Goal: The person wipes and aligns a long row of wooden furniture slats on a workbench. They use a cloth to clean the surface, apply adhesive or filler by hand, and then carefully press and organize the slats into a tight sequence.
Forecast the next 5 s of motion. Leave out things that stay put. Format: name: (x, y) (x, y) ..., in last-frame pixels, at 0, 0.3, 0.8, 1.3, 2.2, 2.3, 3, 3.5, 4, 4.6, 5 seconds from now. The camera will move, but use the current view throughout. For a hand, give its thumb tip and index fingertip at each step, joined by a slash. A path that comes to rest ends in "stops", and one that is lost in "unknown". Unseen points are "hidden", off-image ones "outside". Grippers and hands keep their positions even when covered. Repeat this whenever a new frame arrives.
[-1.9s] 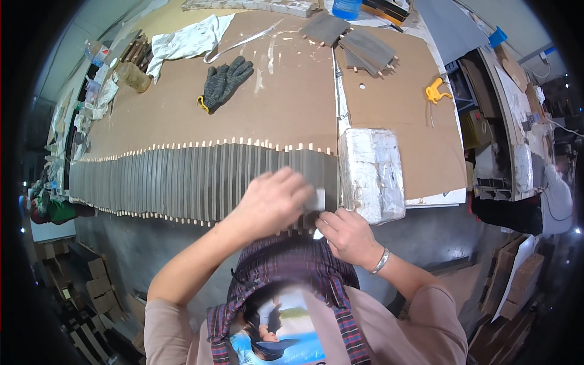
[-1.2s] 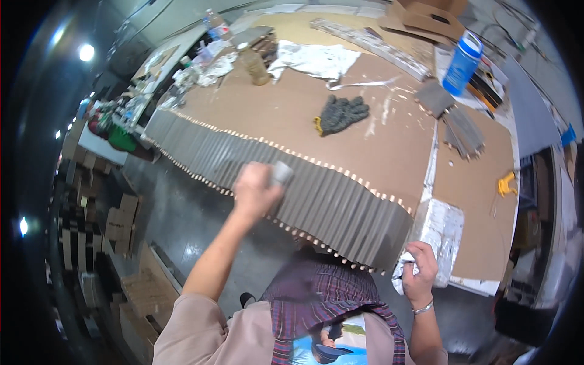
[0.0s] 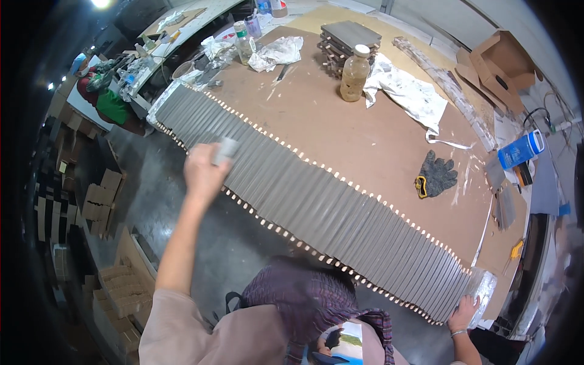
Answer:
grey sanding block: (225, 151) (230, 129) (321, 180) (235, 183) (231, 149) (233, 151) (210, 114) (184, 89) (184, 133) (158, 121) (154, 110)
stained white wiping cloth: hidden hidden hidden hidden (442, 340) (409, 356) hidden hidden hidden hidden hidden
left hand: (230, 169)/(222, 156) (241, 144)/(236, 131) (291, 172)/(289, 154) (245, 196)/(239, 181) (229, 154)/(224, 141) (231, 154)/(228, 141) (213, 124)/(212, 113) (199, 103)/(196, 95) (192, 152)/(186, 142) (169, 131)/(164, 125) (167, 117)/(162, 112)
right hand: (456, 308)/(459, 302) (457, 307)/(460, 303) (455, 308)/(458, 302) (454, 308)/(458, 298) (451, 335)/(457, 332) (425, 346)/(431, 347) unknown

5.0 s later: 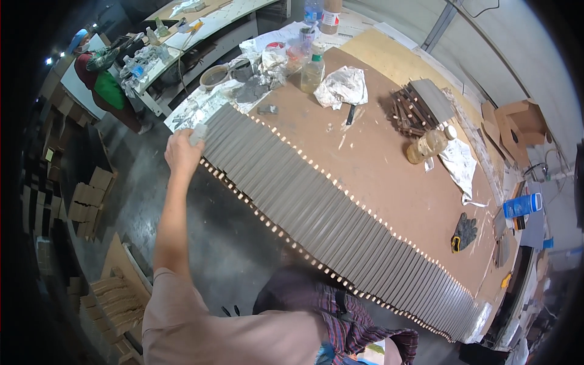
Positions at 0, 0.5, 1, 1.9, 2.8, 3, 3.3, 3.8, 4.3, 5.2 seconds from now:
grey sanding block: (197, 135) (251, 129) (222, 101) (309, 221) (270, 129) (280, 111) (296, 119) (311, 127) stops
stained white wiping cloth: hidden hidden hidden hidden hidden hidden hidden (419, 349) (471, 330) (467, 277)
left hand: (210, 145)/(202, 135) (241, 130)/(239, 117) (226, 110)/(219, 101) (292, 215)/(292, 203) (274, 138)/(273, 125) (277, 108)/(277, 112) (296, 107)/(289, 112) (404, 252)/(421, 243) (463, 324)/(473, 326) (456, 285)/(462, 284)

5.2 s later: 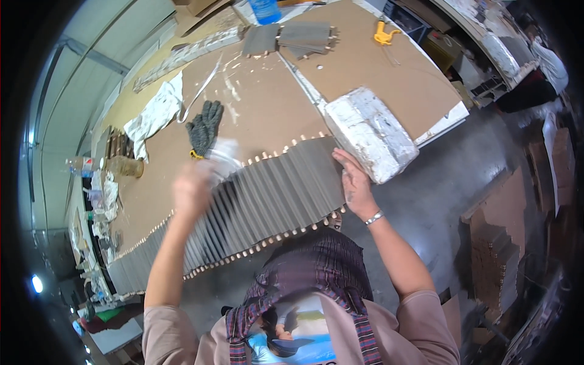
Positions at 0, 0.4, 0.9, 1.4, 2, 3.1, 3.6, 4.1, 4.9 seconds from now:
stained white wiping cloth: (222, 161) (173, 218) (202, 266) (195, 239) (205, 245) (186, 213) (148, 207) (208, 267) (200, 243)
left hand: (215, 188)/(224, 174) (174, 232)/(173, 225) (189, 277)/(197, 271) (194, 265)/(198, 250) (211, 264)/(210, 250) (179, 240)/(183, 224) (155, 225)/(158, 214) (207, 288)/(213, 277) (202, 257)/(208, 242)

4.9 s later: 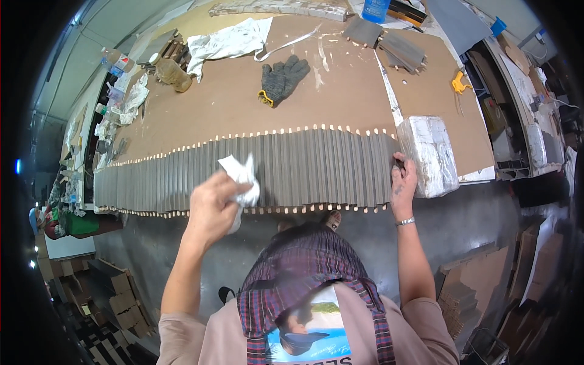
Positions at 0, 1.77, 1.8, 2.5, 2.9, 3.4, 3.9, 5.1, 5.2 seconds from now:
stained white wiping cloth: (241, 182) (260, 191) (254, 194) (197, 134) (220, 134) (232, 157) (194, 151) (223, 172) (206, 168)
left hand: (236, 199)/(251, 185) (244, 224)/(259, 194) (229, 218)/(239, 192) (183, 159)/(183, 143) (210, 161)/(219, 152) (217, 177)/(231, 168) (183, 176)/(181, 156) (218, 191)/(216, 183) (210, 181)/(205, 178)
right hand: (396, 171)/(397, 156) (396, 171)/(397, 156) (395, 171)/(396, 156) (402, 197)/(408, 186) (292, 223)/(293, 210) (268, 207)/(261, 190) (269, 188)/(250, 178) (266, 181)/(258, 177) (267, 182)/(257, 176)

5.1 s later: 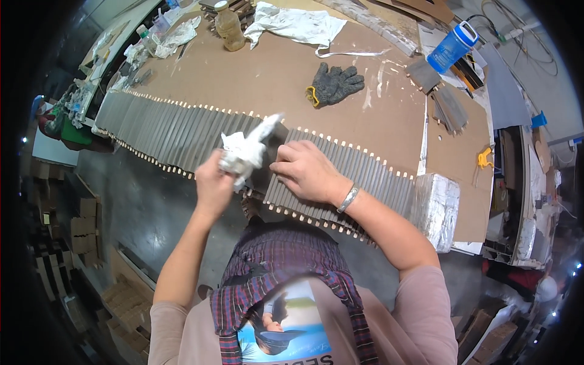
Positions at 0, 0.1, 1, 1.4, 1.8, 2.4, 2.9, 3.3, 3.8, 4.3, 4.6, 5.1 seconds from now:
stained white wiping cloth: (245, 151) (229, 140) (223, 131) (267, 138) (261, 132) (276, 143) (280, 138) (286, 114) (252, 166) (254, 195) (264, 165) (232, 180)
left hand: (231, 167)/(233, 159) (227, 155)/(224, 149) (213, 140)/(225, 116) (255, 168)/(269, 155) (243, 145)/(259, 125) (260, 149)/(271, 132) (267, 141)/(280, 121) (279, 117)/(275, 108) (242, 174)/(256, 154) (236, 197)/(249, 185) (240, 180)/(252, 157) (209, 181)/(221, 164)
right hand: (284, 178)/(278, 171) (285, 179)/(278, 170) (284, 177)/(279, 169) (283, 175)/(282, 170) (272, 181)/(274, 169) (277, 183)/(276, 167) (280, 181)/(279, 165) (275, 181)/(276, 165) (273, 182)/(269, 151) (272, 140)/(277, 122) (271, 139)/(271, 120) (267, 142)/(261, 118)

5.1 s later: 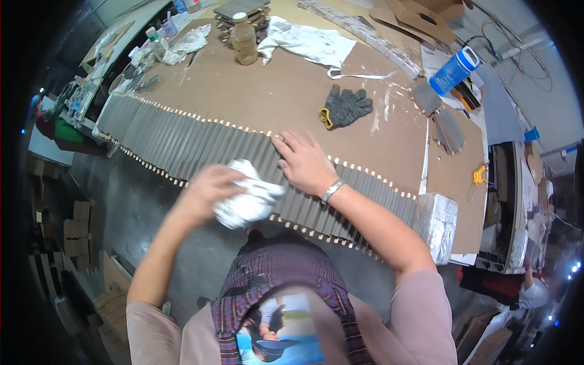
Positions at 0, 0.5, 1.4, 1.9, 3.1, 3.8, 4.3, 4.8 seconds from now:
stained white wiping cloth: (246, 198) (206, 130) (155, 137) (129, 142) (178, 133) (173, 138) (155, 143) (164, 128)
left hand: (223, 199)/(236, 183) (172, 147)/(172, 140) (146, 153)/(150, 136) (116, 140)/(121, 131) (139, 157)/(141, 155) (145, 163)/(146, 154) (152, 161)/(165, 127) (151, 140)/(156, 121)
right hand: (282, 163)/(276, 139) (284, 164)/(278, 140) (290, 166)/(280, 140) (160, 144)/(152, 140) (230, 149)/(239, 147) (213, 128)/(208, 114) (164, 123)/(163, 117) (238, 141)/(239, 131)

